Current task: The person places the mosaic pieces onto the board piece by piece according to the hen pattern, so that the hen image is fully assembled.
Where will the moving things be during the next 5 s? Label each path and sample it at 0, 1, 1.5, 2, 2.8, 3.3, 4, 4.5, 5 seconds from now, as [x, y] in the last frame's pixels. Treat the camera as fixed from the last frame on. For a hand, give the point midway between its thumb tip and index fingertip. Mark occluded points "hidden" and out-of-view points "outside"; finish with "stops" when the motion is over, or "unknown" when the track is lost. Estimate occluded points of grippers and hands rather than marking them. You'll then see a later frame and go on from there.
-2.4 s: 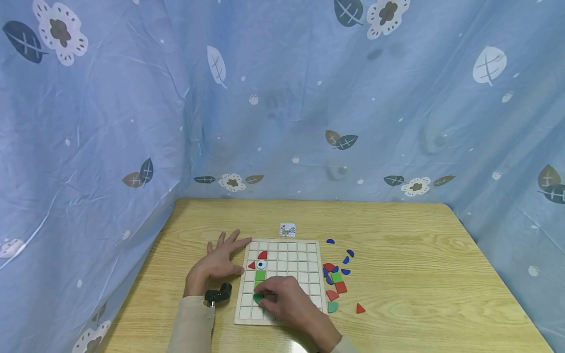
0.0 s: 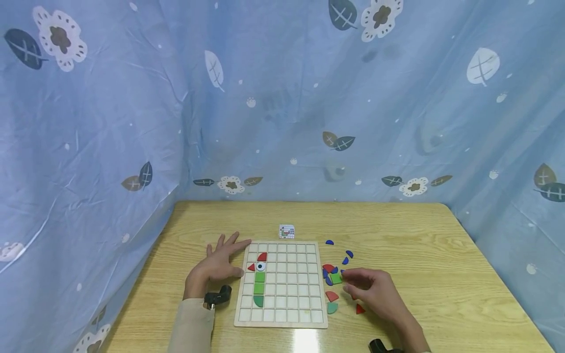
light green square tile: [336, 278] [335, 278] [333, 286] [308, 292] [273, 301] stops
right hand: [345, 284] [339, 280] [338, 288] [312, 295] [274, 303] [270, 302] [300, 292] [345, 296] [349, 306]

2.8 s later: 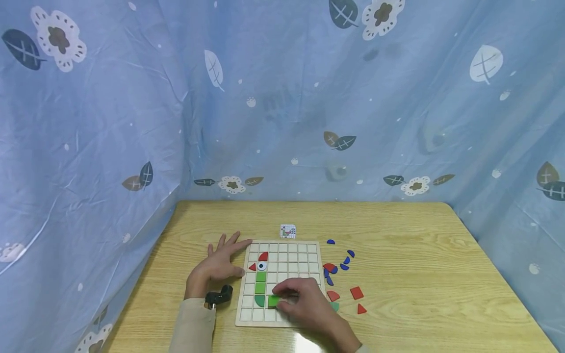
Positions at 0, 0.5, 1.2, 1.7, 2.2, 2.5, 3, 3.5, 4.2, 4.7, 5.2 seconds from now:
dark green quarter-circle tile: [335, 306] [335, 306] [335, 306] [335, 306] [335, 306] [335, 306] [333, 308] [331, 308] [308, 302] [285, 301] [281, 300]
small red triangle tile: [361, 309] [361, 309] [361, 309] [361, 309] [361, 309] [357, 308] hidden hidden hidden [347, 302] [347, 302]
right hand: [275, 303] [270, 301] [301, 292] [346, 296] [350, 306] [339, 309] [331, 313] [330, 313] [307, 303] [282, 303] [277, 303]

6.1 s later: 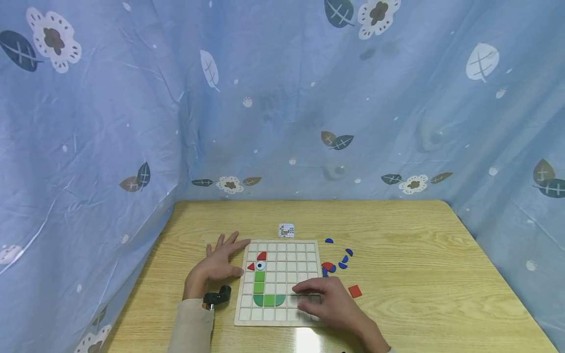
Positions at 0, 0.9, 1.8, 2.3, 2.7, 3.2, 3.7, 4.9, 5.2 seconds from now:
red quarter-circle tile: [330, 291] [330, 291] [328, 283] [327, 282] [328, 283] [327, 283] [303, 280] [271, 286] [271, 286]
right hand: [297, 301] [336, 315] [332, 289] [325, 285] [328, 287] [329, 286] [305, 282] [266, 288] [268, 287]

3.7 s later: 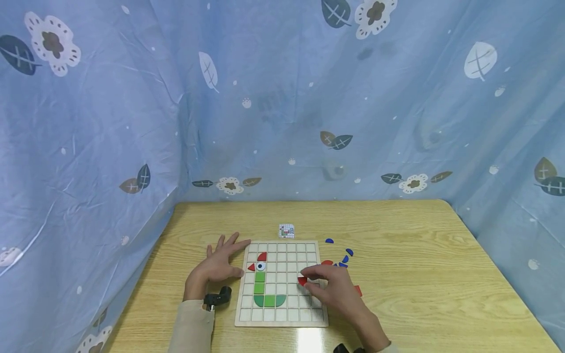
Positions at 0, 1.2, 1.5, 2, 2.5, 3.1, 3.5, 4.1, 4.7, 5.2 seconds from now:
red quarter-circle tile: [303, 280] [271, 286] stops
red square tile: [358, 291] [358, 291] [358, 291] [358, 291] [358, 291] [358, 291] [356, 292] [356, 291] [341, 283] [317, 278]
right hand: [305, 282] [266, 288] [268, 288] [298, 284] [336, 276] [357, 292] [358, 294] [358, 292] [345, 283] [321, 279]

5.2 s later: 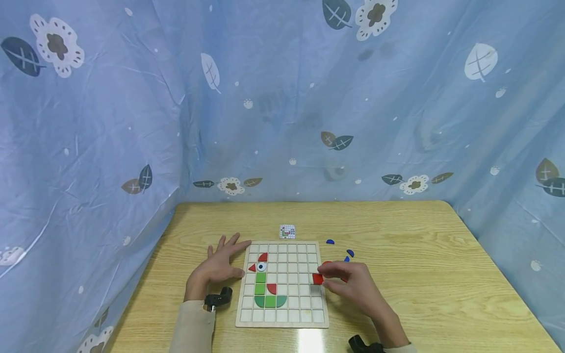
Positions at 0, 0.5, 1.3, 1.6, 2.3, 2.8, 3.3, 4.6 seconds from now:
red square tile: [318, 278] [295, 282] [282, 288] stops
blue semicircle tile: [335, 268] [335, 268] [335, 268] [335, 268] [335, 268] hidden hidden [336, 289]
blue semicircle tile: [325, 271] [325, 271] [325, 271] [325, 271] [325, 271] [325, 273] [325, 274] [327, 288]
blue semicircle tile: [332, 272] [332, 272] [332, 272] [332, 272] [332, 272] hidden hidden [333, 292]
right hand: [322, 279] [298, 282] [283, 290] [282, 291] [283, 287] [318, 264] [330, 273] [329, 276]

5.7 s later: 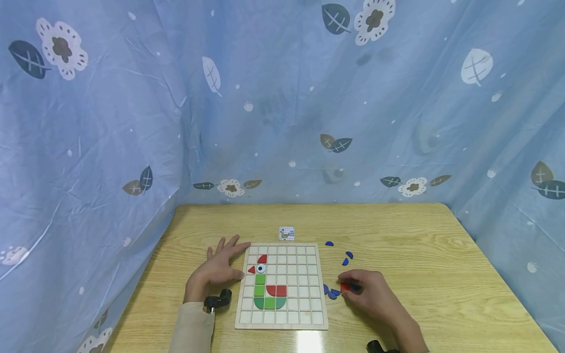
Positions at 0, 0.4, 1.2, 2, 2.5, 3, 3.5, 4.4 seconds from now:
red quarter-circle tile: [344, 286] [342, 286] [328, 285] [298, 291] [292, 290] stops
right hand: [342, 289] [339, 288] [327, 286] [294, 293] [287, 292] [287, 291] [290, 290] [364, 296]

